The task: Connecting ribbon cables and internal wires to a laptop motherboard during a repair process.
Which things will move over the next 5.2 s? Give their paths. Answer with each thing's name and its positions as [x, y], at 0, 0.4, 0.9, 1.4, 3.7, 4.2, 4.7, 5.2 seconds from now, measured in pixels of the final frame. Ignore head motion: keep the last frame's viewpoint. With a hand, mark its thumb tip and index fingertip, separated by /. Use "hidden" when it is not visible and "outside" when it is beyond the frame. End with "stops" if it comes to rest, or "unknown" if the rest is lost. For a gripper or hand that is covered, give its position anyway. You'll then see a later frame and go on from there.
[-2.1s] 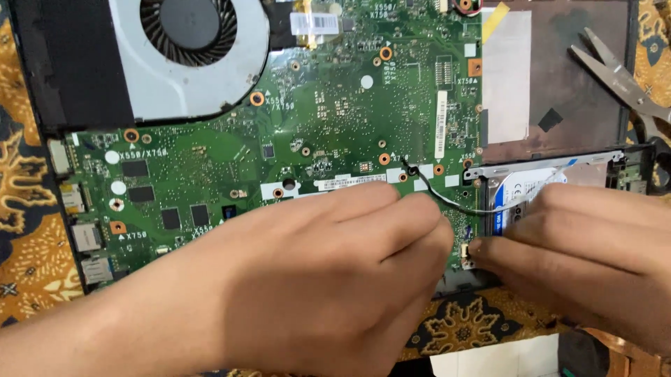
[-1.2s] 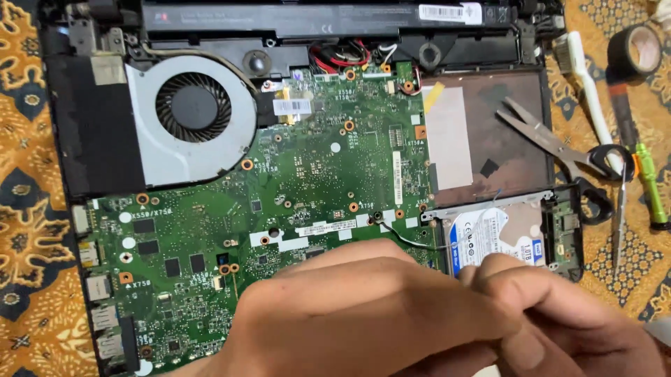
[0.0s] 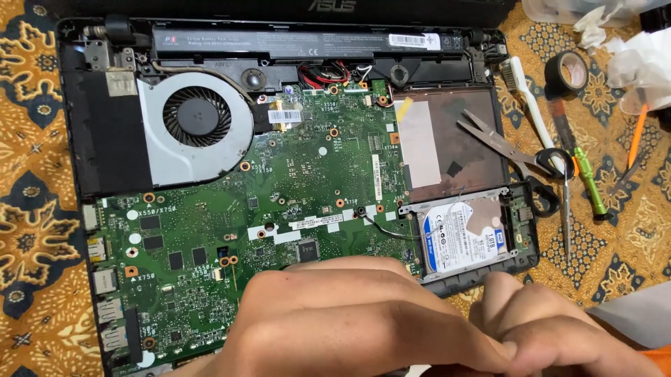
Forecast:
thin black cable with small connector: hidden hidden [463, 324] [454, 311] [447, 278] [493, 290] [446, 278] [411, 267]
left hand: [471, 351]/[485, 328] [474, 364]/[481, 338] [491, 343]/[484, 316] [477, 324]/[479, 298] [446, 287]/[451, 290] [475, 297]/[481, 282] [429, 292]/[436, 256] [382, 297]/[382, 258]
right hand: [536, 368]/[493, 349] outside/[479, 341] [454, 336]/[451, 308] [477, 325]/[438, 292] unknown

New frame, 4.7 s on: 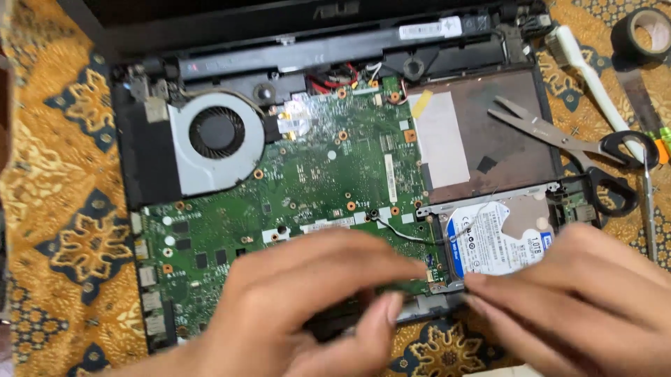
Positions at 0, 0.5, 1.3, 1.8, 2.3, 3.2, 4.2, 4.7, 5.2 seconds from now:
thin black cable with small connector: [459, 288] [427, 274] [424, 275] [425, 275] [425, 275] [452, 329] [443, 310] [441, 294] [439, 291]
left hand: [402, 303]/[423, 264] [384, 304]/[387, 263] [397, 273]/[352, 283] [389, 268]/[362, 270] [384, 260]/[351, 289] [424, 323]/[438, 333] [426, 315]/[434, 314] [416, 294]/[436, 299] [416, 299]/[439, 304]
right hand: [463, 316]/[460, 272] [440, 292]/[429, 261] [433, 286]/[425, 274] [432, 282]/[435, 276] [438, 294]/[425, 269] [465, 334]/[460, 300] [451, 304]/[452, 305] [449, 287]/[454, 312] [447, 283]/[453, 309]

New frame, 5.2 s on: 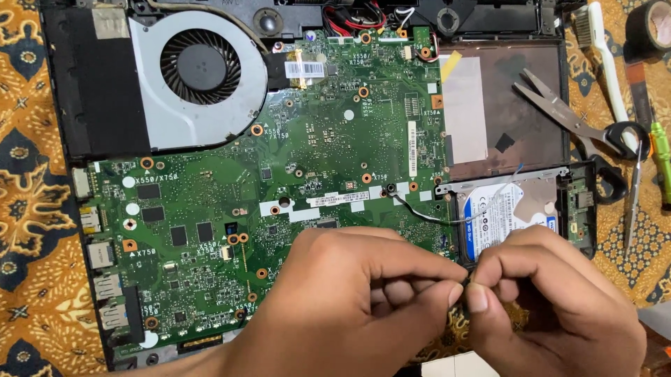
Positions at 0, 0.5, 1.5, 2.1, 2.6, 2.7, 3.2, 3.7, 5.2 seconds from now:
thin black cable with small connector: [467, 279] [444, 272] [431, 264] [424, 259] [424, 258] [426, 258] [427, 256] [434, 259] [441, 263]
left hand: [453, 290]/[474, 295] [399, 291]/[383, 255] [381, 242]/[358, 280] [385, 250]/[372, 283] [387, 252]/[372, 275] [391, 251]/[374, 283] [390, 242]/[367, 262] [383, 245]/[367, 268] [394, 243]/[358, 261]
right hand: [469, 270]/[470, 296] [463, 259]/[458, 269] [454, 262]/[451, 275] [447, 255]/[439, 265] [448, 253]/[438, 267] [450, 259]/[441, 264] [445, 261]/[442, 273] [453, 285]/[454, 239] [457, 253]/[446, 259]

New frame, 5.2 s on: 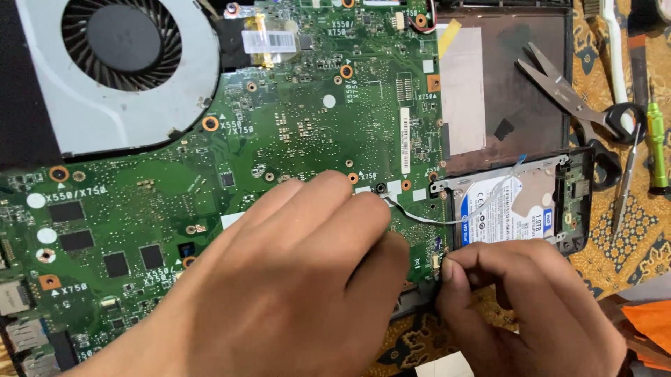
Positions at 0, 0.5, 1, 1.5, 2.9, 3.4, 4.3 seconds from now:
left hand: [393, 257]/[351, 279] [393, 246]/[365, 271] [399, 256]/[369, 268] [401, 251]/[368, 287] [402, 253]/[372, 292] [397, 254]/[369, 270] [397, 260]/[371, 294]

